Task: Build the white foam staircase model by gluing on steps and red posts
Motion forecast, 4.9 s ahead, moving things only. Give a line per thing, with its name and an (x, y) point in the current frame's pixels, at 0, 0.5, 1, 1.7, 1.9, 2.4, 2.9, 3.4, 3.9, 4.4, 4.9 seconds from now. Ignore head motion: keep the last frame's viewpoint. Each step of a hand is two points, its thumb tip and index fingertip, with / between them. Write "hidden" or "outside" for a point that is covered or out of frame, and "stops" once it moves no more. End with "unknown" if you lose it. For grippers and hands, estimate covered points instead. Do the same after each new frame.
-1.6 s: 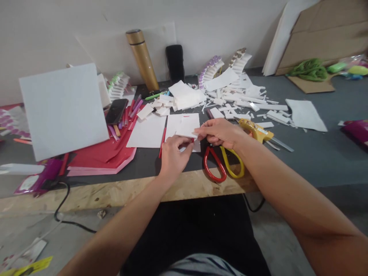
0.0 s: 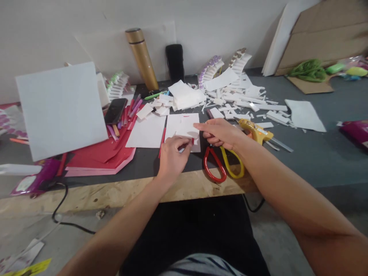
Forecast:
white foam staircase model: (183, 130) (183, 130) (183, 130) (182, 125) (181, 121) (185, 119) (183, 119) (185, 118) (187, 115) (181, 127) (186, 131)
long red strip: (162, 142) (162, 142) (162, 142) (162, 142) (162, 142) (162, 142) (161, 143) (163, 139) (163, 138) (141, 141) (151, 101)
small red post: (193, 142) (192, 140) (192, 140) (191, 131) (190, 124) (198, 117) (194, 120) (196, 115) (199, 114) (192, 132) (197, 137)
left hand: (190, 144)/(194, 144) (169, 154)/(176, 146) (157, 151)/(172, 148) (162, 147)/(170, 141) (161, 144)/(167, 138) (164, 140)/(158, 140) (159, 142)/(158, 144) (159, 145)/(158, 143) (159, 148)/(159, 140) (145, 148)/(143, 142) (159, 110)/(158, 109)
right hand: (191, 126)/(208, 130) (203, 107)/(208, 121) (205, 106)/(207, 119) (203, 112)/(208, 119) (203, 119)/(206, 119) (202, 121)/(202, 117) (199, 122)/(200, 117) (200, 118)/(202, 117) (202, 120)/(203, 117) (196, 132)/(199, 124) (199, 134)/(201, 125)

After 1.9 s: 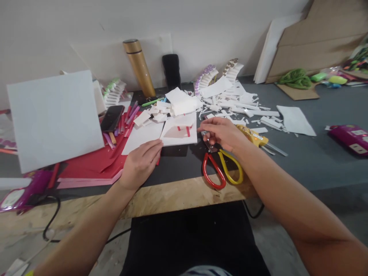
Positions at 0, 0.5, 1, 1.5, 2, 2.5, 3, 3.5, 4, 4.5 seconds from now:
white foam staircase model: (179, 129) (183, 126) (181, 127) (184, 126) (185, 123) (179, 134) (185, 138) (179, 139) stops
long red strip: (158, 159) (158, 159) (159, 151) (162, 146) (161, 145) (140, 150) (149, 110) (151, 123) (166, 135) (169, 135)
small red post: (188, 131) (196, 124) (192, 127) (194, 122) (197, 122) (191, 139) (195, 144) (189, 146) stops
left hand: (160, 152)/(166, 146) (163, 148)/(157, 148) (158, 150)/(156, 151) (157, 152)/(156, 150) (157, 156)/(158, 147) (143, 157)/(142, 150) (158, 119)/(156, 118) (162, 132)/(158, 131) (172, 141)/(168, 143) (174, 144)/(170, 144)
right hand: (201, 126)/(204, 126) (200, 128)/(200, 125) (197, 129)/(198, 125) (198, 126)/(200, 124) (200, 128)/(201, 124) (194, 139)/(197, 130) (198, 141)/(199, 131) (198, 138)/(196, 138) (203, 134)/(200, 133) (203, 135)/(198, 135)

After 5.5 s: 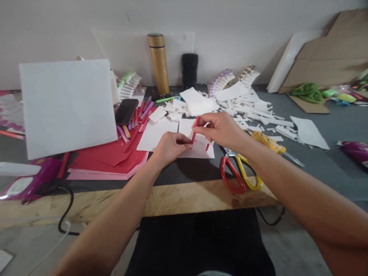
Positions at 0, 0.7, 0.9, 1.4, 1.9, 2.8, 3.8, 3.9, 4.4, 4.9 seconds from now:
red and yellow scissors: (235, 162) (235, 162) (235, 162) (235, 162) (235, 162) (232, 160) (277, 151) (257, 159) (229, 155) (228, 152)
long red strip: (195, 132) (195, 132) (195, 132) (194, 132) (194, 131) (190, 119) (192, 117) (196, 119) (210, 125) (208, 123)
left hand: (192, 146)/(191, 144) (193, 143)/(193, 143) (194, 144)/(193, 143) (192, 143)/(193, 144) (193, 143)/(193, 144) (191, 130)/(186, 134) (192, 130)/(190, 133) (195, 133)/(193, 135) (204, 143)/(201, 142) (204, 142)/(203, 145)
right hand: (194, 130)/(196, 132) (193, 129)/(196, 132) (193, 129)/(196, 132) (193, 130)/(196, 133) (193, 129)/(197, 133) (233, 165)/(237, 156) (273, 167)/(264, 138) (246, 180)/(241, 142) (219, 183)/(218, 144) (217, 171)/(215, 145)

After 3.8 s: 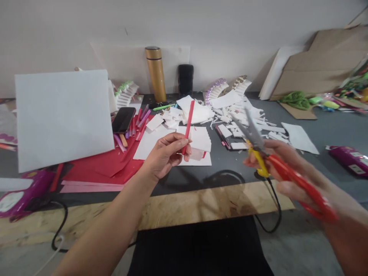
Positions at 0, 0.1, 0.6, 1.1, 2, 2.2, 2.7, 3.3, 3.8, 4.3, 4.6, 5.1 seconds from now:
red and yellow scissors: (270, 161) (253, 169) (226, 164) (225, 162) (171, 154) (174, 152) (232, 158) (232, 156) (232, 156) (232, 156) (232, 156) (222, 159)
long red strip: (189, 126) (194, 128) (207, 133) (205, 132) (157, 138) (155, 131) stops
short red strip piece: hidden hidden hidden hidden hidden (146, 154) (168, 127) (192, 130) (206, 144) (208, 143) (207, 142) (195, 137)
left hand: (189, 141)/(187, 143) (192, 144)/(191, 146) (201, 154)/(199, 153) (201, 152)/(200, 155) (151, 151)/(152, 152) (147, 151)/(148, 152) (170, 118)/(172, 121) (196, 129)/(198, 124) (207, 142)/(209, 130) (208, 145)/(205, 144) (210, 148)/(206, 144) (201, 141)/(194, 141)
right hand: (267, 178)/(258, 148) (243, 191)/(237, 152) (217, 192)/(215, 153) (214, 181)/(212, 155) (151, 163)/(176, 162) (155, 161)/(176, 161) (227, 155)/(236, 161) (218, 132)/(222, 139) (210, 137)/(206, 139) (211, 139)/(210, 143) (213, 134)/(210, 138) (227, 169)/(226, 161)

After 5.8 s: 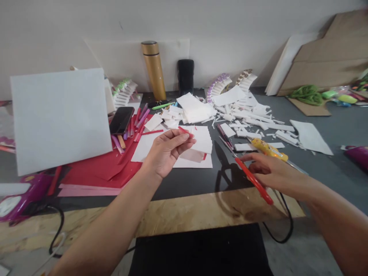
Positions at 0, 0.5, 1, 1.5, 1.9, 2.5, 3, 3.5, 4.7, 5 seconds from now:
red and yellow scissors: (242, 167) (220, 147) (215, 147) stops
right hand: (246, 173)/(236, 164) (212, 167)/(212, 135) (207, 164)/(211, 139) (209, 160)/(212, 140) (211, 161)/(212, 141) (211, 159)/(212, 141) (210, 159)/(212, 142) (211, 159)/(212, 140) (210, 157)/(212, 143) (211, 157)/(212, 144)

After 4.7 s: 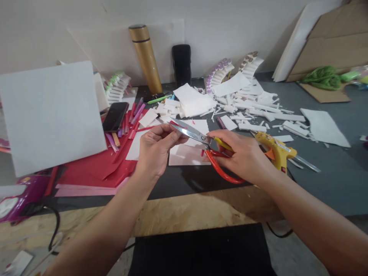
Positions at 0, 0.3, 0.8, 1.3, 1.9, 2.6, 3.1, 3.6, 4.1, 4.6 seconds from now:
red and yellow scissors: (212, 146) (212, 146) (212, 146) (212, 146) (212, 147) (213, 147) (213, 147) (237, 139) (226, 158) (227, 160)
short red strip piece: (175, 123) (175, 123) (175, 124) (176, 125) (177, 125) (177, 124) (177, 125) (182, 130) (183, 134) (186, 138)
left hand: (185, 131)/(178, 132) (185, 131)/(179, 132) (182, 129)/(178, 132) (183, 131)/(181, 133) (185, 132)/(184, 133) (186, 133)/(184, 132) (187, 132)/(183, 133) (183, 131)/(181, 132) (185, 138)/(184, 136) (191, 143)/(186, 141)
right hand: (207, 154)/(208, 139) (207, 154)/(209, 140) (208, 153)/(209, 140) (209, 154)/(209, 139) (209, 154)/(209, 141) (209, 154)/(210, 142) (209, 154)/(210, 143) (224, 133)/(229, 139) (225, 154)/(233, 155) (259, 152)/(284, 164)

